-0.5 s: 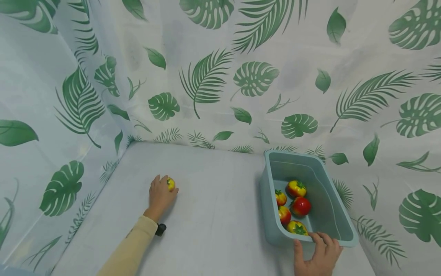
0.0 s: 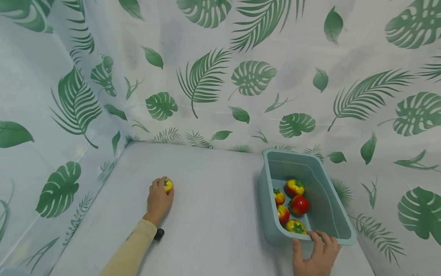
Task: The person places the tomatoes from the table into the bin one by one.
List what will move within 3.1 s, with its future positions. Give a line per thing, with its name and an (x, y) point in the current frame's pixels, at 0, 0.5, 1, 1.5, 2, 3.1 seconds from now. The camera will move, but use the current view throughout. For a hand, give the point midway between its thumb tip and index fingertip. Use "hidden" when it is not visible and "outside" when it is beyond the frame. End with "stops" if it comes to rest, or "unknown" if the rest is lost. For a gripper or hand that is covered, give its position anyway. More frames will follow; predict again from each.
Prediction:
yellow tomato: (167, 185) (171, 181) (170, 163) (174, 158) (205, 160) (292, 188)
left hand: (178, 183) (182, 178) (181, 160) (186, 154) (216, 157) (304, 187)

